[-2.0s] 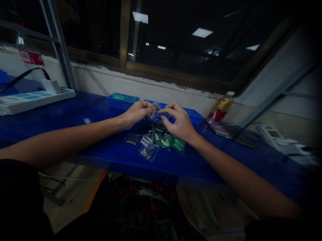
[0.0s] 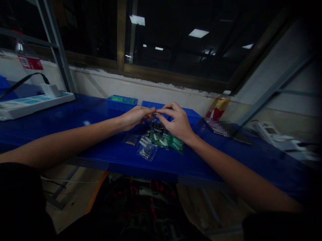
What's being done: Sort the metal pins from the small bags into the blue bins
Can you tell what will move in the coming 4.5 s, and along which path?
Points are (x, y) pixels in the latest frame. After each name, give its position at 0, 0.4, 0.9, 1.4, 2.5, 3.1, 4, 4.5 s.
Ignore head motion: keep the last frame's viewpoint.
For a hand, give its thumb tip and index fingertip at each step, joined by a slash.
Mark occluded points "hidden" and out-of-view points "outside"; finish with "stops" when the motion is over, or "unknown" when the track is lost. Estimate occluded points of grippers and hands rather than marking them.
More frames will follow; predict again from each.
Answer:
small clear plastic bag: (155, 114) (156, 109) (158, 110) (155, 114) (159, 114) (155, 120) (157, 114) (155, 114)
left hand: (156, 107)/(155, 116) (149, 105)/(150, 105) (151, 111)/(157, 113) (152, 110)/(152, 113) (157, 111)/(159, 115) (153, 116)/(154, 118) (155, 114)/(155, 114) (152, 112)/(154, 110)
right hand: (158, 115)/(154, 112) (163, 106)/(154, 117) (161, 113)/(156, 111) (160, 115)/(156, 111) (160, 113)/(163, 111) (156, 120)/(157, 119) (158, 113)/(160, 114) (161, 107)/(161, 113)

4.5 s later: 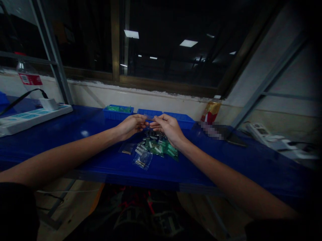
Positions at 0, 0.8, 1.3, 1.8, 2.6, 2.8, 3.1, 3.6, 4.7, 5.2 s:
small clear plastic bag: (149, 123) (150, 125) (154, 121) (150, 127) (152, 125) (164, 110) (181, 117) hidden hidden hidden
left hand: (146, 120)/(148, 119) (149, 122)/(148, 123) (152, 122)/(151, 124) (150, 123)/(149, 125) (147, 124)/(151, 123) (150, 128)/(153, 120) (146, 132)/(151, 127) (143, 132)/(143, 130) (150, 125)/(150, 127) (149, 126)/(149, 129)
right hand: (153, 116)/(155, 121) (154, 117)/(153, 127) (155, 121)/(154, 124) (156, 126)/(151, 125) (154, 121)/(155, 118) (169, 109)/(169, 104) (184, 114)/(186, 117) (149, 128)/(150, 126) (154, 125)/(153, 128) (152, 127)/(152, 129)

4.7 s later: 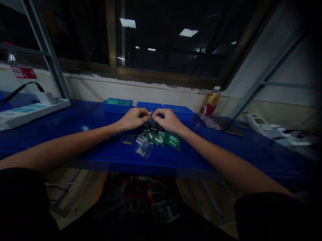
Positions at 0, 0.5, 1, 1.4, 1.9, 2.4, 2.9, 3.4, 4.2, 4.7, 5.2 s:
right hand: (154, 116)/(153, 119) (152, 118)/(152, 120) (152, 120)/(152, 124) (153, 117)/(155, 120) (154, 118)/(155, 120) (155, 119)/(156, 122) (153, 119)/(153, 120) (152, 121)/(151, 122) (153, 123)/(152, 124) (153, 120)/(152, 123) (157, 116)/(150, 117)

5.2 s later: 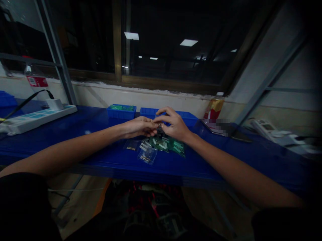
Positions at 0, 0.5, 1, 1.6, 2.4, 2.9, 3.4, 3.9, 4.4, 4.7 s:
small clear plastic bag: (158, 126) (152, 116) (152, 120) (153, 121) (153, 119) (154, 118) (163, 114) (186, 114) (181, 116) (179, 116)
left hand: (159, 126)/(158, 129) (153, 121)/(151, 124) (150, 126)/(153, 128) (152, 115)/(150, 127) (152, 119)/(152, 117) (153, 115)/(151, 118) (152, 124)/(151, 122) (149, 127)/(150, 130) (148, 131)/(149, 130) (146, 129)/(147, 128)
right hand: (161, 122)/(154, 123) (155, 119)/(155, 125) (153, 123)/(155, 129) (157, 122)/(157, 125) (157, 121)/(156, 123) (159, 121)/(155, 115) (167, 113)/(166, 114) (190, 111)/(189, 112) (186, 115)/(184, 115) (186, 115)/(183, 115)

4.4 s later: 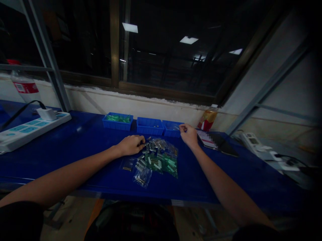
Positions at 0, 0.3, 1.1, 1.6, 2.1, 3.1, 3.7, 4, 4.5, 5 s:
left hand: (144, 146)/(145, 144) (142, 143)/(143, 141) (148, 140)/(148, 140) (143, 140)/(142, 142) (141, 142)/(143, 142) (146, 144)/(144, 143) (147, 143)/(144, 145) (146, 140)/(144, 144) (144, 140)/(142, 144) (147, 141)/(148, 139)
right hand: (181, 128)/(179, 127) (180, 128)/(178, 128) (149, 142)/(150, 143) (150, 144)/(149, 142) (149, 143)/(146, 143) (147, 141)/(147, 141) (149, 141)/(149, 143) (148, 142)/(147, 137) (148, 141)/(148, 141) (150, 139)/(150, 142)

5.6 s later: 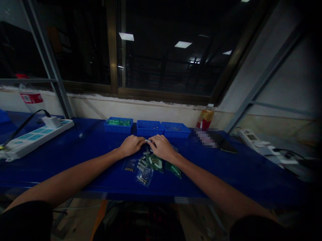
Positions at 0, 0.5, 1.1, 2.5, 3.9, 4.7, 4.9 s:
left hand: (146, 141)/(143, 146) (146, 140)/(144, 143) (147, 139)/(145, 144) (147, 142)/(150, 138) (146, 138)/(144, 144) (147, 140)/(147, 141) (147, 140)/(145, 145)

